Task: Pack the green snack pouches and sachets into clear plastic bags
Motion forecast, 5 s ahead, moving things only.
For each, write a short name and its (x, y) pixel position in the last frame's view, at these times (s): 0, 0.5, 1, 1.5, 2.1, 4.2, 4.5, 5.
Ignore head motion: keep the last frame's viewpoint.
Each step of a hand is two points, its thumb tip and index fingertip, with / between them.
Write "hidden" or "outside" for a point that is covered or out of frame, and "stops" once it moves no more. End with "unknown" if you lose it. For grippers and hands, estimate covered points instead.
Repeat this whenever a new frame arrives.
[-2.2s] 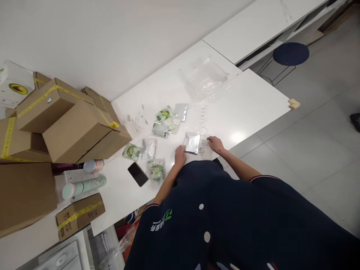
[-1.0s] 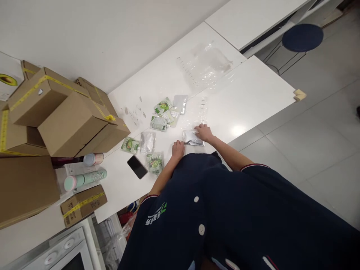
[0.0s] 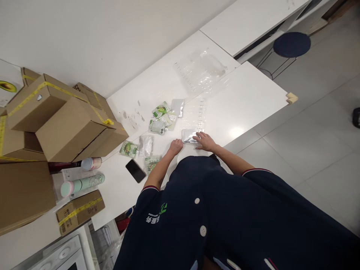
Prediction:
silver-backed green snack pouch: (191, 137) (188, 141) (190, 133) (192, 131) (191, 138) (186, 152) (185, 155) (178, 154)
clear plastic bag: (193, 125) (189, 129) (189, 128) (192, 126) (191, 138) (184, 149) (184, 152) (177, 151)
left hand: (179, 145)/(181, 146) (178, 145)/(180, 145) (184, 142)/(186, 134) (188, 138)/(191, 130) (181, 137)/(183, 130) (180, 143)/(175, 136) (178, 143)/(176, 138) (171, 143)/(170, 143)
right hand: (196, 147)/(193, 137) (198, 143)/(193, 140) (196, 132)/(197, 131) (195, 135)/(196, 126) (197, 137)/(199, 140) (186, 138)/(183, 136) (185, 141)/(183, 136) (177, 142)/(178, 139)

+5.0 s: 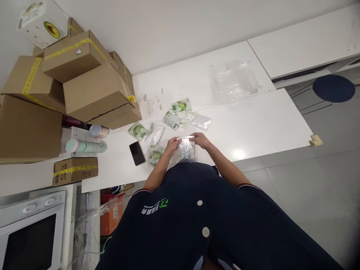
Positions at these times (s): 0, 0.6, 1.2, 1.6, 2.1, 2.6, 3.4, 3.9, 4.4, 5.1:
silver-backed green snack pouch: (186, 151) (173, 144) (170, 143) stops
silver-backed pale green sachet: (201, 121) (201, 121) (201, 121) (201, 121) (203, 119) (203, 106) (213, 137) (208, 139) (208, 140) (205, 135)
clear plastic bag: (186, 149) (173, 144) (170, 143) stops
clear plastic bag: hidden hidden (235, 91) (236, 104) (230, 130) (226, 127) (222, 129) (219, 129) (219, 130) (208, 126)
left hand: (182, 139)/(180, 139) (176, 144)/(173, 135) (176, 145)/(173, 136) (176, 141)/(174, 135) (201, 130)/(202, 125) (197, 112)/(197, 115) unknown
right hand: (188, 140)/(189, 138) (175, 137)/(175, 136) (227, 113)/(229, 113) (245, 112)/(246, 108) (208, 139)/(206, 140) (204, 139)/(200, 137) (217, 141)/(218, 140) (212, 144)/(216, 143) (210, 152)/(207, 143) (209, 133)/(209, 131)

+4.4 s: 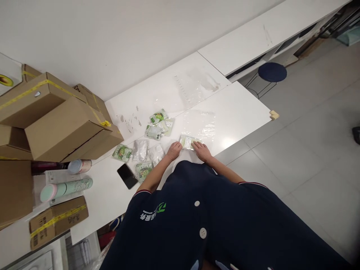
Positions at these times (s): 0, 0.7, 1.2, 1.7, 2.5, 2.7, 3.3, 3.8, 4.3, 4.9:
silver-backed pale green sachet: (190, 143) (186, 139) (187, 140) (187, 150) (184, 142) (183, 148) (183, 147) (183, 152) (180, 157) (173, 154)
clear plastic bag: (197, 130) (187, 129) (189, 131) (184, 142) (189, 137) (188, 141) (182, 140) (182, 147) (178, 155) (173, 154)
left hand: (179, 149)/(182, 150) (175, 138)/(175, 135) (181, 150)/(183, 138) (181, 153)/(182, 152) (178, 143)/(175, 143) (180, 143)/(175, 141) (182, 138)/(180, 140) (178, 148)/(179, 140) (175, 153)/(173, 152) (170, 155)/(172, 150)
right hand: (197, 152)/(192, 145) (190, 135)/(191, 133) (193, 146)/(188, 136) (197, 148)/(192, 149) (191, 146)/(184, 141) (194, 148)/(187, 146) (195, 142)/(192, 134) (187, 145)/(184, 137) (180, 145)/(180, 144) (182, 140)/(182, 141)

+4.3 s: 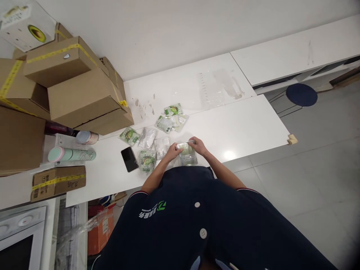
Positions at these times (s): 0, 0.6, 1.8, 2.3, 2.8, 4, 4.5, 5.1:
silver-backed pale green sachet: (187, 154) (181, 148) stops
green printed snack pouch: (164, 124) (164, 124) (164, 124) (164, 124) (168, 122) (212, 149) (209, 147) (208, 148)
clear plastic bag: (187, 152) (181, 148) stops
clear plastic bag: (215, 88) (215, 88) (214, 96) (212, 97) (207, 129) (206, 131) (208, 129) (211, 131)
left hand: (182, 149)/(180, 147) (175, 150)/(179, 145) (175, 152)/(179, 146) (172, 134)/(170, 128) (165, 126)/(167, 122) (194, 154)/(195, 154) (193, 152)/(193, 153) (198, 154)/(200, 152)
right hand: (189, 143)/(189, 142) (191, 138)/(190, 140) (201, 110)/(207, 109) (223, 101)/(221, 97) (198, 148)/(198, 146) (218, 150)/(219, 150) (217, 150)/(219, 152) (212, 154)/(217, 152)

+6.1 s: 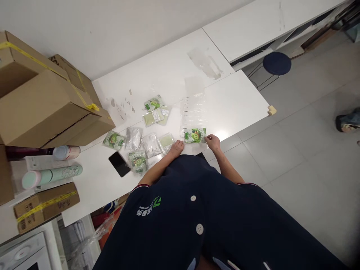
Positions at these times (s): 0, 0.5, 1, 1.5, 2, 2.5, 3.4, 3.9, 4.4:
green printed snack pouch: (195, 136) (193, 136) (190, 136) (190, 137) (189, 138) (189, 139) (189, 128) (189, 128) (184, 129)
clear plastic bag: (194, 118) (196, 117) (195, 118) (195, 118) (193, 117) (193, 118) (193, 115) (194, 114) (184, 127)
left hand: (181, 146)/(183, 147) (180, 147)/(182, 148) (179, 147)/(180, 147) (179, 144)/(180, 145) (177, 135)/(178, 132) unknown
right hand: (206, 139)/(206, 138) (193, 143)/(191, 130) (189, 144)/(187, 132) (193, 145)/(188, 135) (194, 143)/(188, 137) (195, 144)/(189, 137) (190, 126)/(191, 124) (196, 134)/(191, 126) (192, 128)/(190, 127)

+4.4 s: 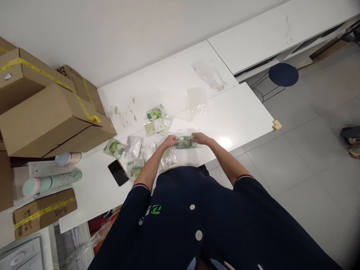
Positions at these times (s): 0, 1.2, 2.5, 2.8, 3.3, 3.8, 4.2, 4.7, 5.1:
green printed snack pouch: (185, 140) (186, 141) (186, 153) (184, 159) (182, 160) (183, 157) stops
pale green sachet with white label: (155, 126) (155, 126) (155, 126) (155, 126) (155, 126) (155, 126) (155, 126) (154, 128) (143, 128)
clear plastic bag: (185, 139) (186, 141) (186, 151) (183, 156) (182, 158) (183, 157) stops
clear plastic bag: (197, 105) (197, 105) (197, 105) (197, 105) (197, 105) (197, 105) (196, 106) (180, 108) (176, 114)
left hand: (179, 141)/(178, 141) (183, 144)/(182, 142) (182, 144)/(185, 139) (183, 151)/(183, 141) (179, 149)/(178, 151) (179, 152)/(179, 148) (178, 149)/(178, 147) (167, 133)/(163, 125) (156, 128)/(154, 125)
right hand: (193, 140)/(192, 138) (191, 142)/(189, 140) (191, 142)/(193, 142) (187, 149)/(185, 142) (183, 147)/(184, 147) (185, 146)/(184, 145) (195, 113)/(198, 114) (188, 122)/(193, 123) (184, 131)/(186, 132)

